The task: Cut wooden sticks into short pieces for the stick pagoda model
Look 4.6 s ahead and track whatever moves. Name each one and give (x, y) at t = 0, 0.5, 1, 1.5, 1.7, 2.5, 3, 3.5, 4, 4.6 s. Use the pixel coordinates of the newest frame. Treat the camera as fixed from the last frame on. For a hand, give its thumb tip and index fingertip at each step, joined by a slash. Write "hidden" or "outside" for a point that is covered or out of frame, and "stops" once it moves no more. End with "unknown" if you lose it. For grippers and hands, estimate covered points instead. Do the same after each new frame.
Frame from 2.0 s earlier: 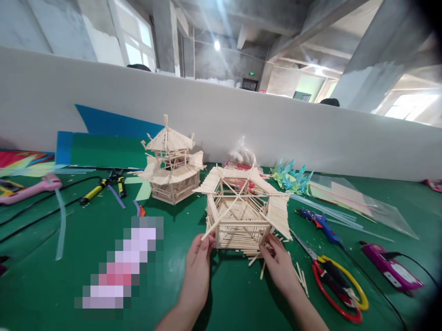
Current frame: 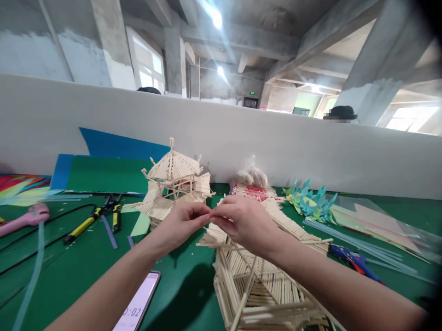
left hand: (215, 218)/(218, 223) (208, 214)/(208, 213) (209, 222)/(211, 231) (211, 221)/(214, 228) stops
right hand: (215, 216)/(211, 218) (218, 219)/(215, 223) (220, 229)/(217, 231) (222, 230)/(219, 232) (220, 229)/(218, 231) (219, 229)/(219, 230) (221, 223)/(217, 225) (224, 231)/(220, 232) (229, 223)/(226, 227) (227, 223)/(225, 226)

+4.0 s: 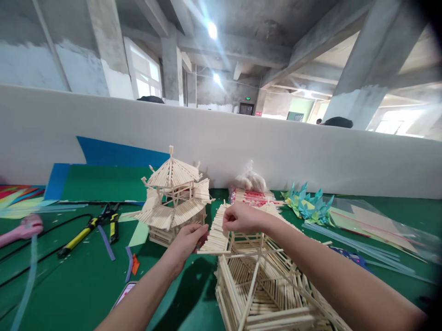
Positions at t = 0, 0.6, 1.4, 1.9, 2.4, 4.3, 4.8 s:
unfinished hexagonal stick pagoda model: (265, 277) (265, 277) (265, 277) (265, 277) (265, 277) (273, 277) (263, 253)
short wooden stick piece: hidden hidden hidden hidden hidden outside (257, 323)
left hand: (210, 224)/(212, 232) (211, 224)/(213, 233) (214, 224)/(216, 227) (214, 225)/(216, 226) (212, 222)/(214, 222) outside outside
right hand: (230, 229)/(227, 233) (228, 229)/(227, 232) (225, 233)/(224, 235) (225, 234)/(224, 235) (226, 233)/(226, 235) outside/(321, 321) (298, 299)/(291, 285)

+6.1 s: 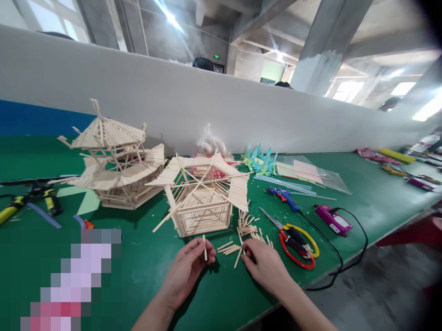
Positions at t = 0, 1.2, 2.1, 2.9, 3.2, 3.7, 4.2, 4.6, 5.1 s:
left hand: (207, 242)/(210, 249) (206, 244)/(209, 246) (205, 244)/(208, 244) (211, 249)/(213, 257) (212, 250)/(214, 259) (212, 249)/(214, 257) (209, 246)/(213, 250) (205, 242)/(209, 249) unknown
right hand: (247, 256)/(243, 254) (253, 227)/(247, 226) (252, 215)/(250, 217) (214, 243)/(213, 248) (210, 246)/(208, 251) (213, 241)/(213, 247) (239, 233)/(241, 234) (247, 184)/(247, 180) unknown

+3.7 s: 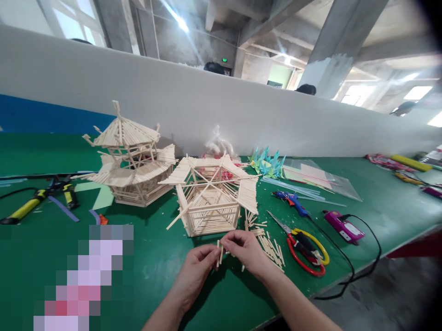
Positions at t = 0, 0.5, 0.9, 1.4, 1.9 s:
short wooden stick piece: (218, 254) (215, 251) (212, 246) (215, 243) (218, 241)
left hand: (222, 249)/(225, 257) (221, 245)/(223, 249) (216, 241)/(219, 248) unknown
right hand: (223, 241)/(223, 247) (248, 234)/(250, 236) (255, 186)/(255, 182) unknown

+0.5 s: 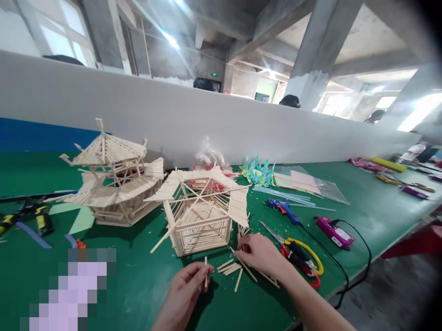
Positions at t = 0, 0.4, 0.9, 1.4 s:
short wooden stick piece: (206, 272) (203, 267) (206, 263) (209, 260)
right hand: (241, 249)/(243, 251) (247, 197)/(247, 192) unknown

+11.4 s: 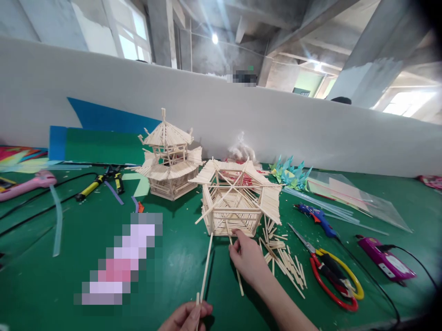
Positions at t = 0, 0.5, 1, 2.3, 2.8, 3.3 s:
short wooden stick piece: hidden hidden hidden (197, 274) (187, 256) (183, 249)
long wooden stick: hidden hidden (221, 293) (216, 262) (217, 266) (210, 286)
long wooden stick: (235, 260) (236, 249) stops
right hand: (233, 247)/(229, 234) (229, 260)/(225, 258) (215, 277)/(218, 296) (225, 269)/(220, 268) (223, 269)/(219, 268) (223, 298)/(213, 294)

